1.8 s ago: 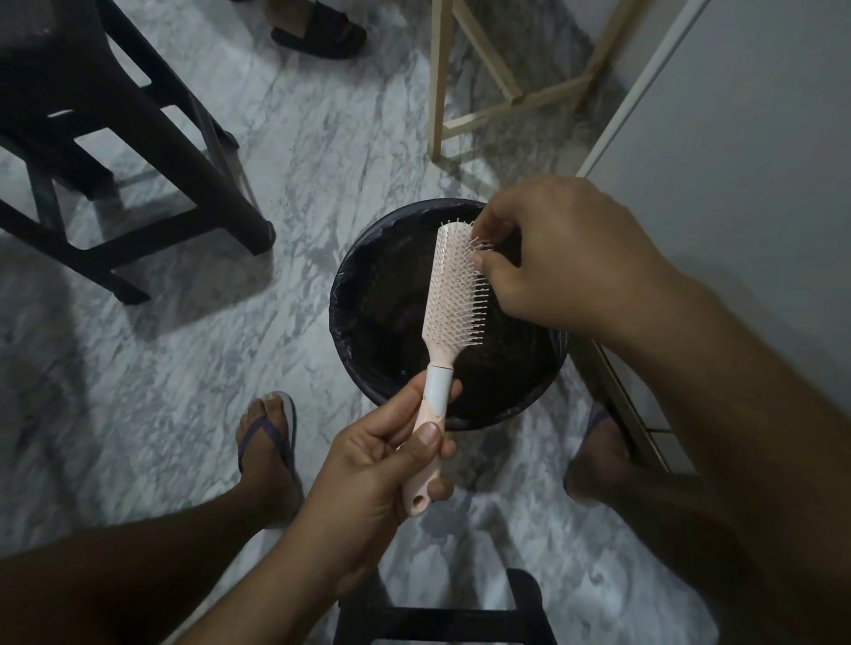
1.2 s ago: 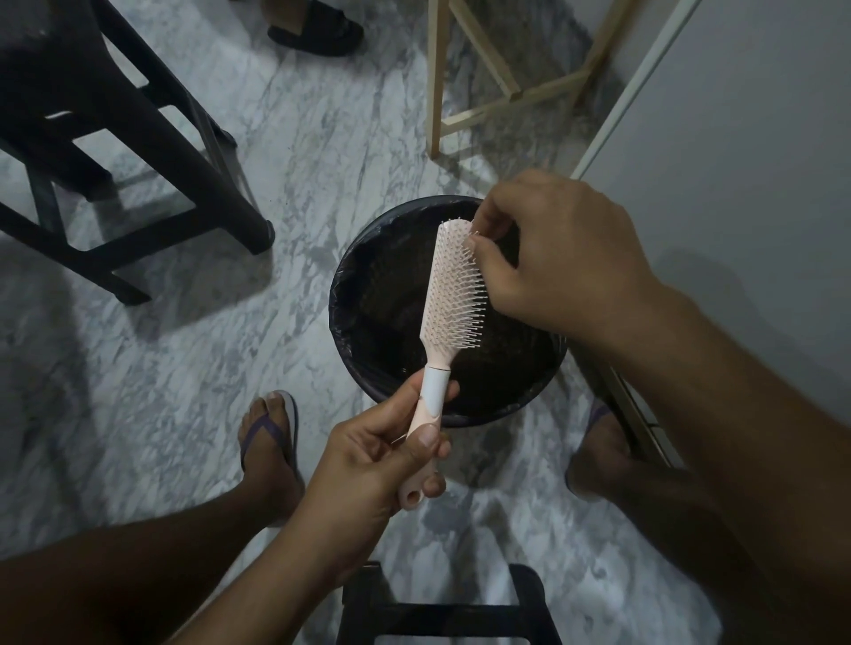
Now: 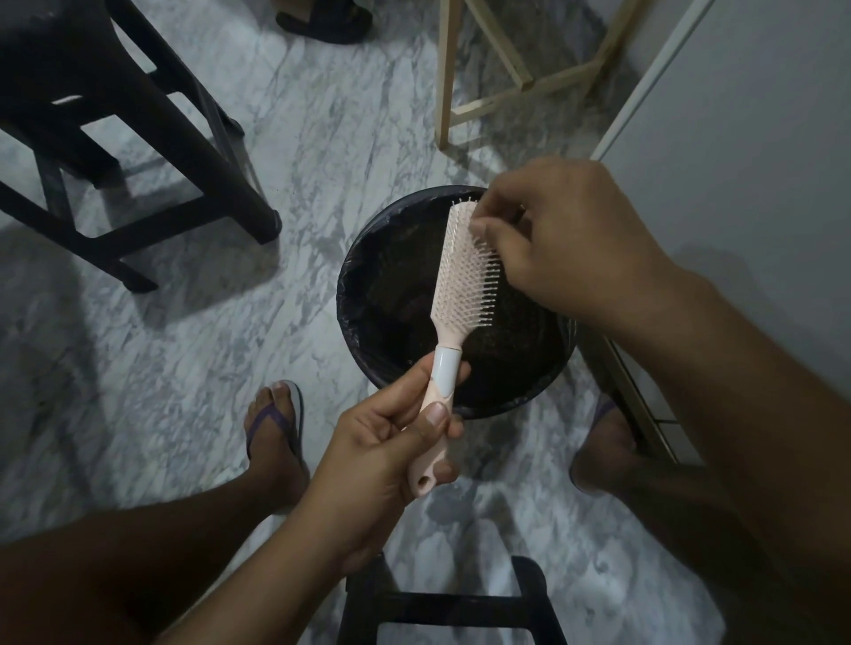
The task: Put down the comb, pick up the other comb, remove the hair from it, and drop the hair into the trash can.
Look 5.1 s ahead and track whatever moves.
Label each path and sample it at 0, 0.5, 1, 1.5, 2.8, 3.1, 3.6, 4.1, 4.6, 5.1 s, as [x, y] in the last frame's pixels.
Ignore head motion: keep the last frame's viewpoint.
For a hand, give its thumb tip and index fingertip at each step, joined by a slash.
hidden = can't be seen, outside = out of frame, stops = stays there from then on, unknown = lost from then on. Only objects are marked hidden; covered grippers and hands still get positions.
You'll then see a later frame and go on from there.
pink hairbrush: [452, 332] [447, 328] [439, 314] [433, 318] [457, 329] [451, 321] [452, 334] [467, 343] [430, 324] [424, 317]
left hand: [452, 412]/[456, 354] [445, 409]/[453, 351] [436, 395]/[447, 341] [436, 395]/[443, 338] [456, 415]/[465, 356] [447, 406]/[459, 349] [439, 416]/[459, 361] [457, 423]/[468, 367] [424, 404]/[438, 348] [422, 399]/[429, 341]
right hand: [471, 219]/[474, 218] [452, 285]/[452, 268] [455, 233]/[457, 250] [451, 285]/[450, 273] [538, 116]/[531, 125] [517, 194]/[507, 180] [550, 124]/[538, 116] [562, 134]/[541, 134] [464, 226]/[471, 201] [458, 227]/[466, 192]

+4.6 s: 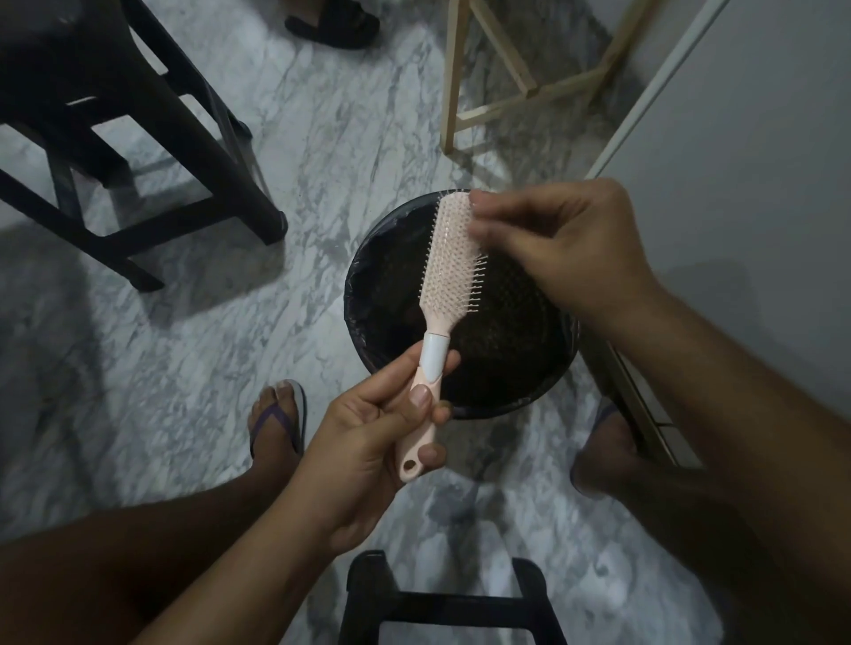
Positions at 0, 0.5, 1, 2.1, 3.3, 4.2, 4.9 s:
pink hairbrush: [440, 323] [435, 316] [441, 319] [448, 332] [451, 347] [470, 310] hidden
left hand: [434, 400]/[448, 346] [433, 395]/[439, 339] [436, 397]/[444, 345] [443, 405]/[453, 349] [448, 412]/[458, 363] [458, 372]/[466, 331] unknown
right hand: [475, 228]/[481, 204] [469, 229]/[476, 196] [498, 168]/[501, 154] [483, 240]/[473, 221] [471, 248]/[480, 242] [504, 220]/[522, 187] unknown

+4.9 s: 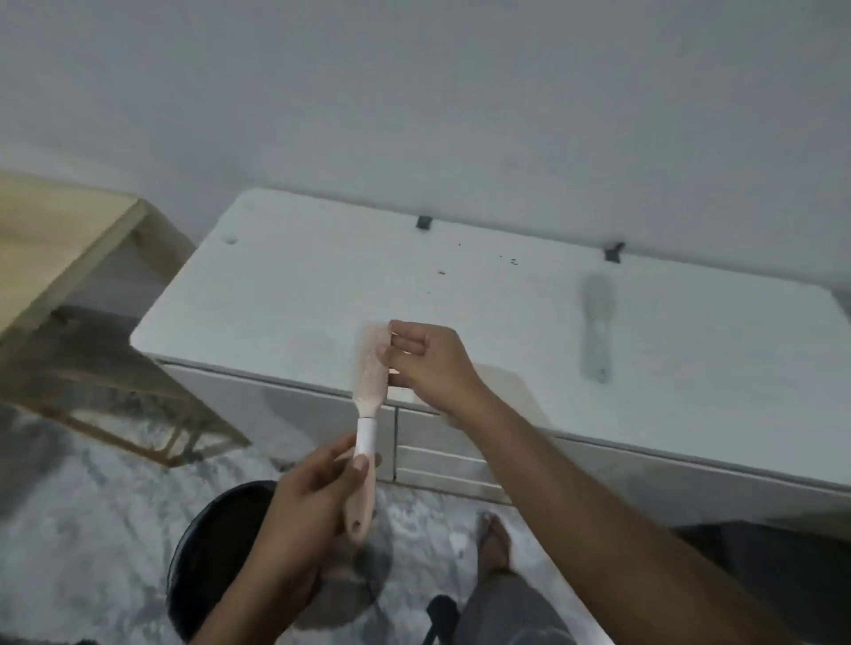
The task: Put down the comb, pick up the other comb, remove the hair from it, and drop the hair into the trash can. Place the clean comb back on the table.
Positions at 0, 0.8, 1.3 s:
pink hairbrush: [367, 416] [545, 307] [545, 309]
left hand: [361, 464]/[367, 438] [533, 327]/[535, 329] [539, 328]/[533, 335]
right hand: [382, 356]/[375, 342] [562, 279]/[575, 272] [567, 275]/[565, 266]

